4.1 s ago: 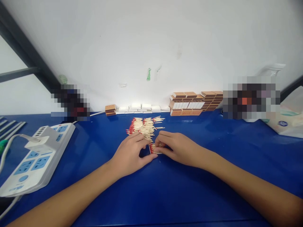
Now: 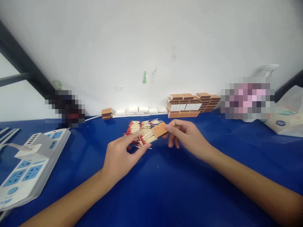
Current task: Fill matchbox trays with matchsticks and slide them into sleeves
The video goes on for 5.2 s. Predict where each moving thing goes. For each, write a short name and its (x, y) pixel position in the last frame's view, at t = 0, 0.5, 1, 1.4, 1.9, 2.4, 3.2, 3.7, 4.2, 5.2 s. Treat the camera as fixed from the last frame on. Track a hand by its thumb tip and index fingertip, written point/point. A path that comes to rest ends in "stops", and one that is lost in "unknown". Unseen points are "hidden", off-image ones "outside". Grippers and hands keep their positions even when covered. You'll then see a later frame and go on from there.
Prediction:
brown matchbox sleeve: (160, 129) (156, 136) (150, 150) (145, 136) (104, 110) stops
white matchbox tray: (120, 112) (120, 112) (120, 112) (120, 112) (120, 112) (120, 112) (120, 112) (120, 112) (120, 112) (159, 135)
left hand: (147, 144)/(142, 135) (151, 149)/(144, 138) (158, 165)/(149, 145) (145, 143)/(142, 130) (104, 111)/(101, 108) (106, 117)/(99, 108) (104, 119)/(101, 112) (106, 119)/(101, 111) (108, 116)/(94, 104) (152, 140)/(151, 140)
right hand: (164, 126)/(168, 134) (162, 132)/(154, 127) (153, 156)/(145, 136) (165, 134)/(161, 129) (164, 135)/(164, 139) (164, 134)/(166, 140) (163, 137)/(166, 143) (163, 137)/(165, 142) (165, 132)/(167, 138) (165, 131)/(163, 129)

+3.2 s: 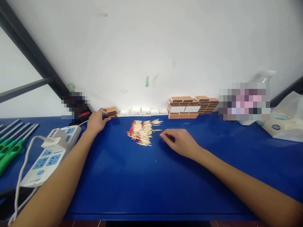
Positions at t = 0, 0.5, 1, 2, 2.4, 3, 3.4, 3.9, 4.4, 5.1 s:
white matchbox tray: (125, 112) (125, 112) (125, 112) (158, 133) (162, 153) (159, 150) stops
small bunch of red-tipped matches: (156, 122) (156, 122) (156, 122) (156, 122) (156, 122) (155, 123) (159, 126) (158, 149) stops
left hand: (110, 118)/(108, 111) (112, 118)/(108, 110) (113, 115)/(102, 104) (152, 137)/(151, 138) (161, 160)/(164, 148) (159, 156)/(161, 142) (158, 154)/(159, 136) stops
right hand: (162, 135)/(164, 140) (162, 135)/(164, 140) (164, 131)/(166, 136) (164, 130)/(163, 128) (160, 126)/(161, 127) (156, 123)/(157, 123) (161, 127)/(163, 128) (158, 147)/(161, 149) (166, 146)/(165, 147) (162, 147)/(164, 151)

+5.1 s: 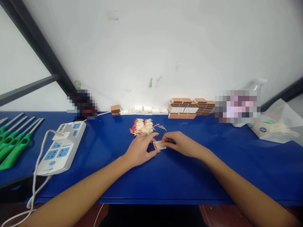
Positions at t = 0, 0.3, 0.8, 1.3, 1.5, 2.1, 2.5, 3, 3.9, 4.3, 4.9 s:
a few red-tipped matches: (160, 126) (160, 126) (160, 126) (161, 128) (160, 127) (159, 127) (161, 128) (163, 137) (160, 145) (160, 148) (158, 148)
right hand: (162, 144)/(164, 147) (165, 138)/(165, 135) (163, 142)/(163, 144) (165, 134)/(166, 135) (165, 134)/(165, 134) (163, 132)/(165, 133) (165, 128)/(167, 131) (168, 135)/(170, 138) (165, 143)/(167, 145) (162, 146)/(162, 148) (159, 150)/(159, 151)

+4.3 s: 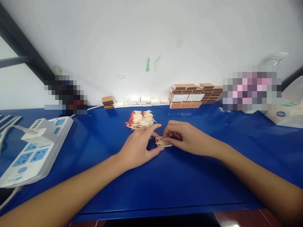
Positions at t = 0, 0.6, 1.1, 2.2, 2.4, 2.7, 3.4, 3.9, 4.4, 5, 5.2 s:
bunch of red-tipped matches: hidden hidden hidden hidden hidden hidden hidden (147, 114) (146, 114) (150, 113) (162, 113)
right hand: (165, 139)/(165, 141) (161, 144)/(161, 146) (189, 107)/(186, 108) (251, 88)/(270, 76) (250, 89)/(270, 76) (249, 88)/(269, 76) (171, 111)/(170, 109) (148, 115)/(146, 114) (150, 115)/(151, 118) (152, 115)/(156, 118) (163, 116)/(164, 119)

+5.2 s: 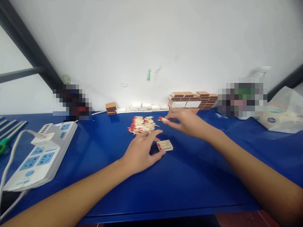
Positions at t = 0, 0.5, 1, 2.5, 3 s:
bunch of red-tipped matches: (163, 119) (165, 130) (163, 143) stops
right hand: (164, 122)/(165, 125) (167, 133)/(166, 136) (166, 143)/(163, 145) (169, 142)/(169, 144) (165, 143)/(166, 144)

